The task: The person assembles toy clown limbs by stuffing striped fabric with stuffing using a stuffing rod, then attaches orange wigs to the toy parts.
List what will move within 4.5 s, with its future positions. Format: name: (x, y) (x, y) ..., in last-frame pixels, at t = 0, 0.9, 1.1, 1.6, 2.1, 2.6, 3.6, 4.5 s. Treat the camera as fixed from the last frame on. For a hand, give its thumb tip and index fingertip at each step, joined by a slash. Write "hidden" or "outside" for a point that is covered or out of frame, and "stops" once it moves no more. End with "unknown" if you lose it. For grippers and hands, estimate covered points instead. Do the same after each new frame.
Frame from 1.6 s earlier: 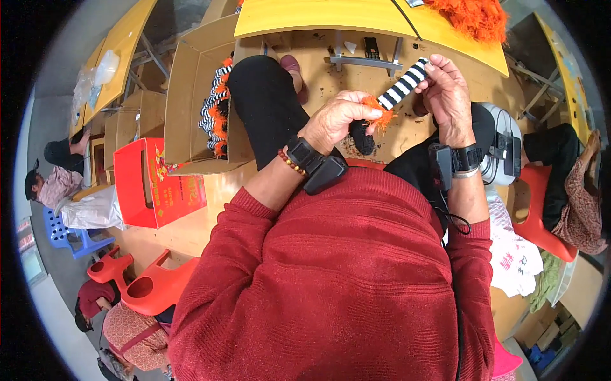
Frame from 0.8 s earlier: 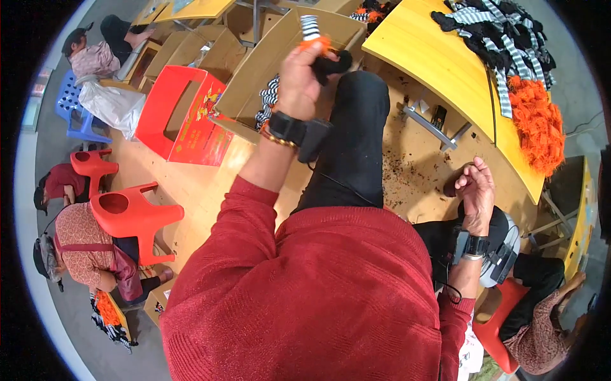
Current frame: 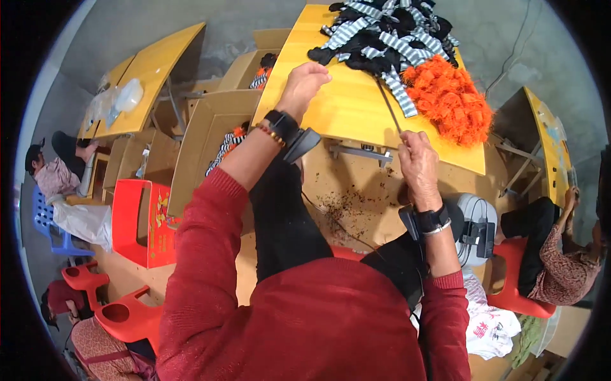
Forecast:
striped fabric limb with black foot: (339, 38) (333, 40) (349, 98) (390, 185) (372, 211) (369, 230) stops
left hand: (328, 76)/(326, 71) (328, 54)/(327, 57) (343, 105)/(345, 106) (373, 188)/(376, 183) (366, 194)/(372, 193) (371, 214)/(374, 216) stops
right hand: (404, 145)/(406, 137) (398, 125)/(396, 123) (396, 129)/(398, 125) (386, 186)/(383, 190) (387, 214)/(384, 213) (392, 220)/(386, 218) (388, 220)/(381, 216) (379, 220)/(370, 218)

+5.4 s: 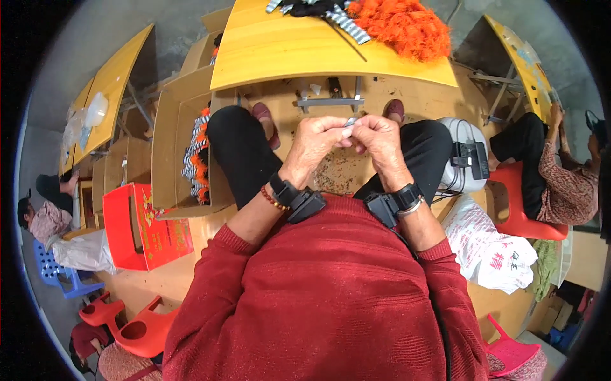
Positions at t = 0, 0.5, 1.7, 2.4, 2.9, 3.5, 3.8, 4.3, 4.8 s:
striped fabric limb with black foot: (349, 124) (343, 127) (340, 133) (333, 134) (339, 127) (341, 126) (345, 126) (340, 133) (343, 134)
left hand: (346, 131)/(350, 125) (336, 127)/(341, 129) (333, 128)/(342, 128) (335, 139)/(326, 141) (328, 138)/(328, 133) (337, 126)/(338, 125) (336, 123)/(340, 123) (336, 130)/(340, 129) (339, 134)/(345, 134)
right hand: (350, 127)/(351, 131) (349, 128)/(351, 132) (346, 129)/(342, 139) (345, 140)/(352, 141) (341, 142)/(343, 140) (351, 128)/(356, 128) (354, 124)/(357, 125) (350, 134)/(349, 142) (354, 131)/(360, 131)

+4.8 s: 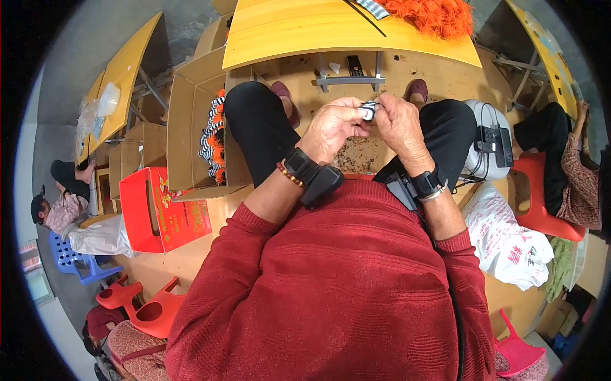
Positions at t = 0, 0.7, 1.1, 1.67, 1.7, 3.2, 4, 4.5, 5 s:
striped fabric limb with black foot: (368, 110) (353, 115) (351, 109) (343, 94) (339, 93) (311, 86) (313, 85) (312, 81) (298, 79)
thin black stuffing rod: (367, 19) (367, 19) (367, 19) (367, 19) (367, 19) (364, 43) (352, 110) (342, 101) (348, 109)
left hand: (364, 110)/(369, 110) (350, 102)/(353, 106) (349, 96)/(349, 95) (354, 97)/(352, 77) (352, 95)/(352, 78) (294, 64)/(306, 62) (304, 58)/(314, 66) (303, 62)/(321, 67) (279, 49)/(290, 49)
right hand: (379, 107)/(385, 108) (367, 112)/(363, 120) (362, 112)/(359, 118) (360, 100)/(358, 107) (356, 103)/(354, 110) (404, 69)/(405, 74) (383, 131)/(395, 140) (365, 120)/(369, 131) (387, 135)/(386, 131)

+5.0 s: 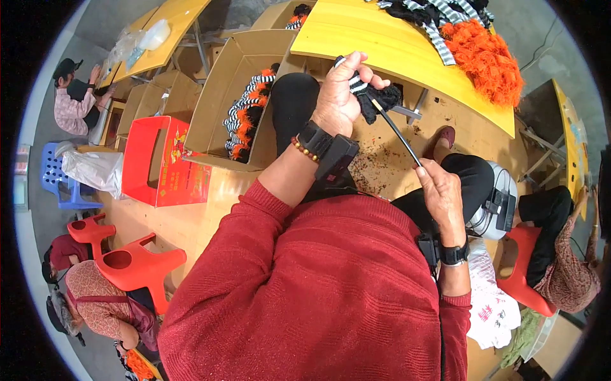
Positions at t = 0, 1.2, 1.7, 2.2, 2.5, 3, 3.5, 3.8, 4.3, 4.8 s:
striped fabric limb with black foot: (362, 90) (337, 64) (336, 61) (364, 86) (330, 69) (367, 87) (340, 66) (369, 85) (353, 94) (368, 92)
thin black stuffing rod: (397, 133) (377, 120) (379, 122) (389, 132) (376, 124) (390, 133) (383, 125) (389, 136) (387, 137) (392, 143)
left hand: (356, 55)/(364, 60) (351, 53)/(368, 66) (351, 54)/(365, 62) (380, 81)/(390, 97) (338, 56)/(356, 81) (381, 81)/(385, 102) (349, 54)/(363, 83) (389, 84)/(391, 108) (361, 73)/(365, 81) (379, 81)/(390, 90)
right hand: (420, 168)/(419, 165) (394, 149)/(399, 159) (393, 151)/(392, 162) (392, 145)/(389, 159) (393, 155)/(393, 169) (393, 143)/(390, 156) (393, 147)/(391, 162) (390, 140)/(386, 152) (395, 153)/(395, 167) (393, 147)/(389, 161)

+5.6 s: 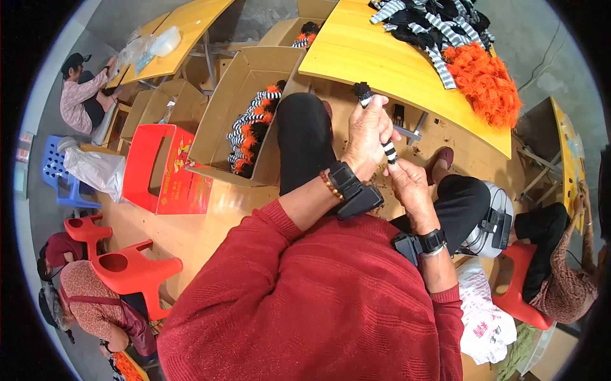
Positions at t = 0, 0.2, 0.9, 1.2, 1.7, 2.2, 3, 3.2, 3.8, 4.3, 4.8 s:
striped fabric limb with black foot: (374, 119) (375, 118) (378, 121) (377, 121) (369, 114) (368, 119) (377, 124) (369, 117) (382, 123) (387, 128) (378, 124)
left hand: (374, 96)/(386, 103) (373, 90)/(382, 101) (367, 91)/(387, 106) (372, 94)/(384, 108) (371, 92)/(379, 95) (352, 88)/(370, 106) (371, 98)/(380, 107) (363, 94)/(373, 105) (377, 99)/(387, 111) (391, 113)/(397, 125) (365, 90)/(377, 100)

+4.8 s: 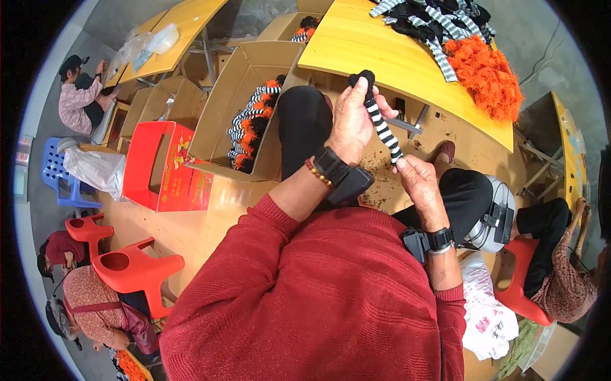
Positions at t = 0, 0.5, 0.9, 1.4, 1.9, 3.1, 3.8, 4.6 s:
left hand: (364, 82)/(377, 92) (379, 87)/(387, 101) (381, 87)/(390, 103) (376, 91)/(389, 103) (381, 91)/(389, 107) (360, 78)/(372, 87) (372, 81)/(381, 87) (358, 80)/(361, 83)

